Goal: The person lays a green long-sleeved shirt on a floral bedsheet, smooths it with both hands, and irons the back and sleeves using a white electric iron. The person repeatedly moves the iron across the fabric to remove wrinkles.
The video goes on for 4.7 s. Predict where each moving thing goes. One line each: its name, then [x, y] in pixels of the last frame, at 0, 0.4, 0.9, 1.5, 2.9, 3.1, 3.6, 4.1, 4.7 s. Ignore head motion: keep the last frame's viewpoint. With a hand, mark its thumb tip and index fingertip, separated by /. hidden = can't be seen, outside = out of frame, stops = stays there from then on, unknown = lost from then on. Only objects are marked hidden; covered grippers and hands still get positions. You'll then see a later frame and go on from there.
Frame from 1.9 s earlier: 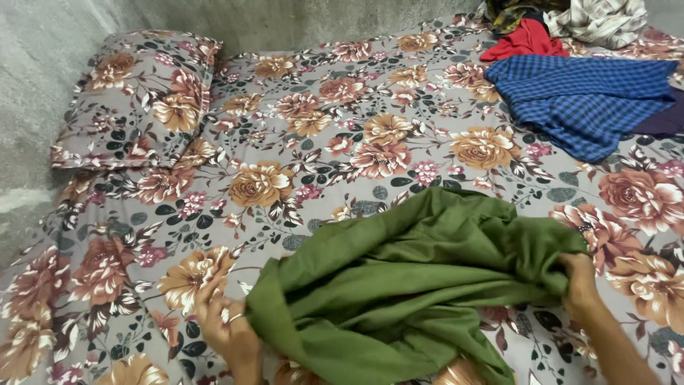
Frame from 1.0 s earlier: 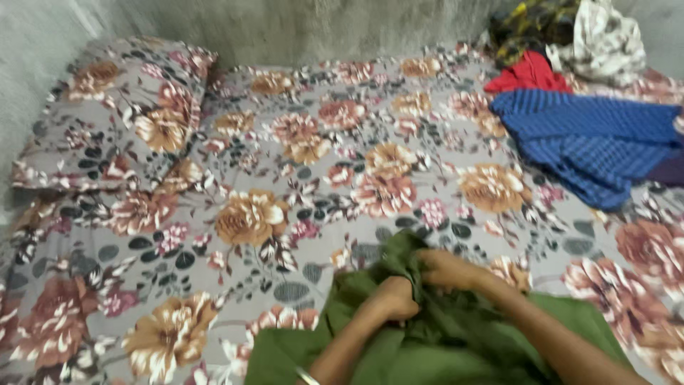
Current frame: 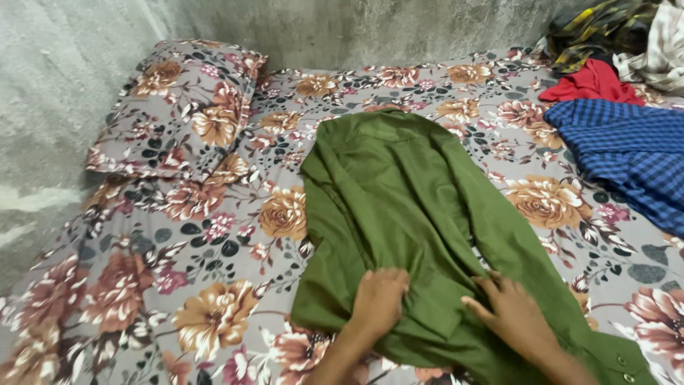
green long-sleeved shirt: [406, 230] [413, 237] [392, 249] [397, 259] [408, 289] [411, 282] [414, 288] [401, 284] [381, 242]
left hand: [400, 284]/[405, 282] [351, 287]/[314, 271] [321, 354]/[306, 321] [330, 378]/[332, 360] outside outside outside [490, 308]/[480, 283] [494, 245]/[481, 218]
right hand: [467, 304]/[477, 279] [488, 311]/[510, 283] [611, 324]/[640, 321] [531, 352]/[514, 344] outside outside outside [579, 312]/[590, 287] [594, 189]/[628, 175]

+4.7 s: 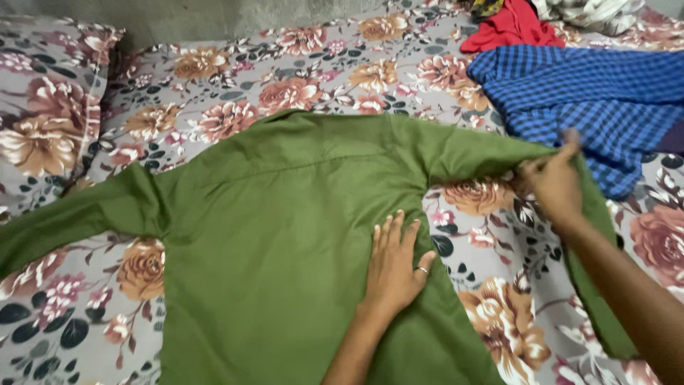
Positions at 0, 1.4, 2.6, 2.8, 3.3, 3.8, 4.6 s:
green long-sleeved shirt: [299, 267] [324, 318] [342, 366] [338, 361] outside outside outside
left hand: [429, 255]/[411, 221] outside outside outside outside outside outside
right hand: [529, 162]/[562, 141] outside outside outside outside outside outside

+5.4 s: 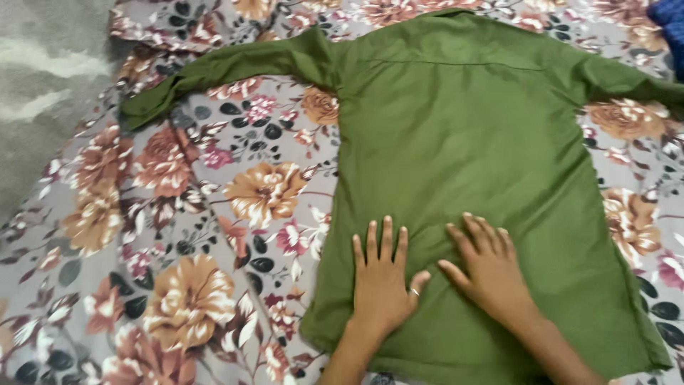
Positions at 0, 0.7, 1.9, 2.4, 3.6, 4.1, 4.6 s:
green long-sleeved shirt: [465, 176] [450, 181] [440, 179] stops
left hand: [429, 273]/[403, 225] outside/[611, 354] [426, 127]/[397, 101] [484, 121]/[462, 91] [391, 141]/[359, 115] [401, 227]/[362, 194] [522, 295]/[498, 251]
right hand: [444, 265]/[453, 225] [662, 327]/[676, 301] [551, 118]/[572, 102] [490, 79]/[513, 55] [523, 136]/[547, 116] [567, 241]/[613, 213] [566, 289]/[607, 257]

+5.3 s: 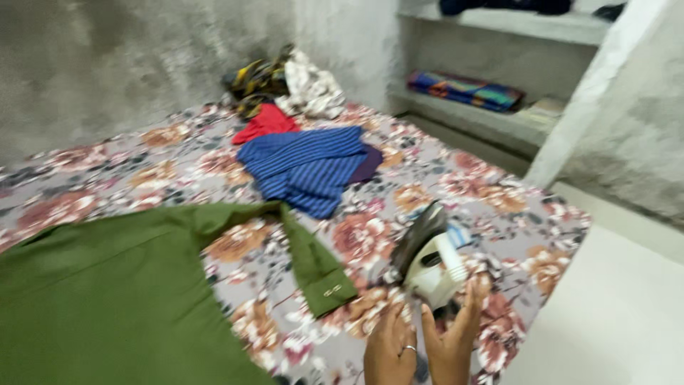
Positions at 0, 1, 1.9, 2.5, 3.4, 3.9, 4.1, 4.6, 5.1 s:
white electric iron: [431, 260] [397, 248] outside outside outside outside outside outside outside
left hand: [412, 328]/[398, 301] [408, 308]/[411, 266] outside outside outside outside outside outside outside
right hand: [425, 306]/[473, 281] [412, 286]/[423, 273] outside outside/[184, 375] [159, 358]/[186, 326] outside/[217, 356] [164, 379]/[186, 343] outside/[151, 365] outside

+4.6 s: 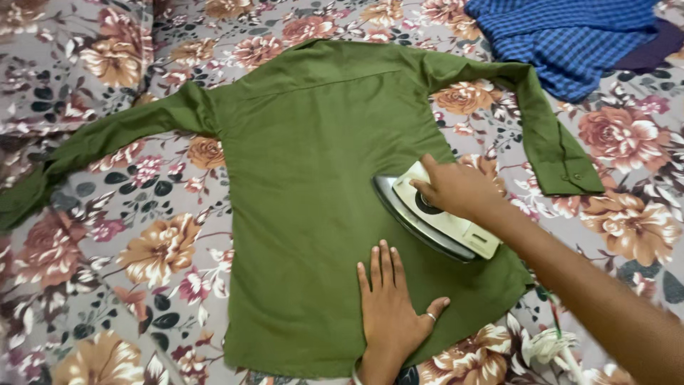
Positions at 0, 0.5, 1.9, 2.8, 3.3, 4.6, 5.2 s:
white electric iron: [436, 212] [413, 219] [317, 247] [275, 290] [294, 315] [368, 283] [429, 274]
left hand: [447, 300]/[388, 248] [384, 295]/[331, 259] [311, 295]/[253, 274] [204, 319]/[195, 309] [236, 306]/[212, 284] [366, 308]/[308, 249] [380, 322]/[324, 253]
right hand: [412, 184]/[427, 165] [391, 187]/[407, 170] [287, 219]/[303, 197] [248, 278]/[262, 253] [262, 304]/[269, 269] [342, 251]/[342, 229] [412, 239]/[412, 217]

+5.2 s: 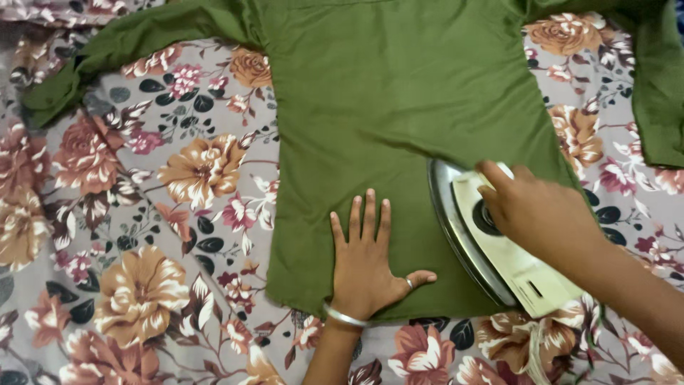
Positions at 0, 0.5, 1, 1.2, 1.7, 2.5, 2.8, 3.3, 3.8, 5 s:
white electric iron: [500, 235] [543, 230] [583, 219] [577, 195] [619, 223] [499, 101] [519, 125] [523, 125] [527, 122] [496, 120]
left hand: [437, 278]/[380, 200] [442, 276]/[387, 197] [517, 228]/[482, 172] [512, 227]/[481, 173] [509, 231]/[480, 173] [464, 159]/[431, 115] [463, 155]/[434, 115] [486, 159]/[461, 118] [486, 162]/[462, 120] [458, 163]/[417, 125]
right hand: [485, 195]/[488, 171] [533, 187]/[541, 165] [573, 175]/[580, 142] [575, 144]/[594, 111] [615, 171]/[623, 153] [492, 53]/[499, 35] [508, 84]/[515, 66] [515, 82]/[522, 64] [514, 79]/[515, 65] [479, 85]/[479, 67]

